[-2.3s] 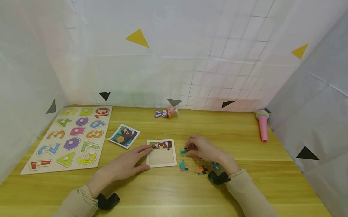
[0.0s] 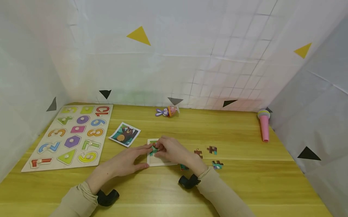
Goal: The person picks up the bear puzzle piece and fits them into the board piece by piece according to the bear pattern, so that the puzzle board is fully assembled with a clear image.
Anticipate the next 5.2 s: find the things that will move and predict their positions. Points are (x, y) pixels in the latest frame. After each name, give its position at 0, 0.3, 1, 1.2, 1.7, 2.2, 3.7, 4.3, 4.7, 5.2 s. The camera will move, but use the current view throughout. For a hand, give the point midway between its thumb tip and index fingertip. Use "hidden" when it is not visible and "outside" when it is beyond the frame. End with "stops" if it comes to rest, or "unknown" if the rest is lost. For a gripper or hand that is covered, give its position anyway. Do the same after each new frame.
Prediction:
right hand: (159, 152) (159, 151) (159, 151) (160, 152) (160, 152) (161, 153) (203, 152) (203, 155) stops

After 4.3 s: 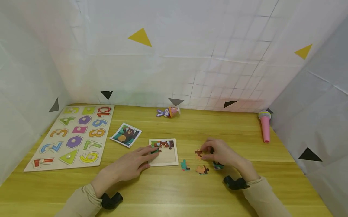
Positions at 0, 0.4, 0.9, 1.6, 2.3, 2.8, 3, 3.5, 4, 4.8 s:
brown and orange jigsaw piece: (199, 153) (199, 153) (197, 154) (195, 153) (184, 152) (175, 150) (172, 150) (166, 150) (163, 150) (163, 151)
right hand: (204, 156) (204, 156) (202, 156) (201, 154) (190, 152) (182, 152) (178, 151) (173, 152) (169, 152) (169, 151)

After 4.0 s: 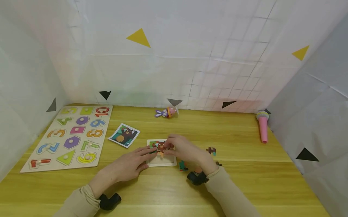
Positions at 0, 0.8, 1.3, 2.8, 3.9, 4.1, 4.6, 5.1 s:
right hand: (167, 152) (167, 152) (167, 152) (167, 151) (173, 150) (180, 150) (201, 149) (215, 149)

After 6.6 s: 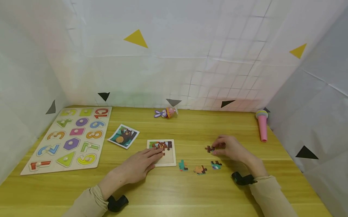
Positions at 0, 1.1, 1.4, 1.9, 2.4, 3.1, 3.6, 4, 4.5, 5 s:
dark brown jigsaw piece with teal tip: (210, 149) (177, 149) (171, 149) stops
right hand: (215, 151) (182, 150) (176, 151) (173, 152) (173, 152) (174, 153) (181, 158) (188, 167) stops

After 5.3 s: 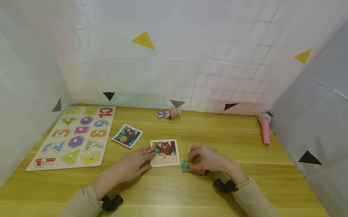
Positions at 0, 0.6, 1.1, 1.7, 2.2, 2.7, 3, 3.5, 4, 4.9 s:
teal corner jigsaw piece: (185, 166) (167, 159) (158, 158) (157, 158) (157, 157) (157, 159) (158, 160) (160, 161) stops
right hand: (191, 167) (173, 161) (165, 161) (164, 161) (164, 160) (164, 161) (165, 160) (167, 160) (170, 161) (180, 162)

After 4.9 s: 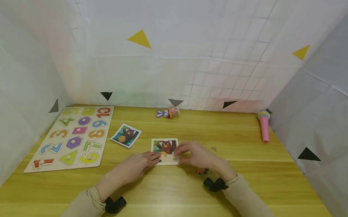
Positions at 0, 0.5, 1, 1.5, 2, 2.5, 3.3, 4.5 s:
orange jigsaw piece with brown edge: (202, 171) (202, 171) (202, 171) (201, 170) (201, 169) (202, 168) (197, 162) (167, 156)
right hand: (179, 161) (188, 162) (203, 168) (205, 171) (206, 171) (205, 171) (201, 163) (172, 158)

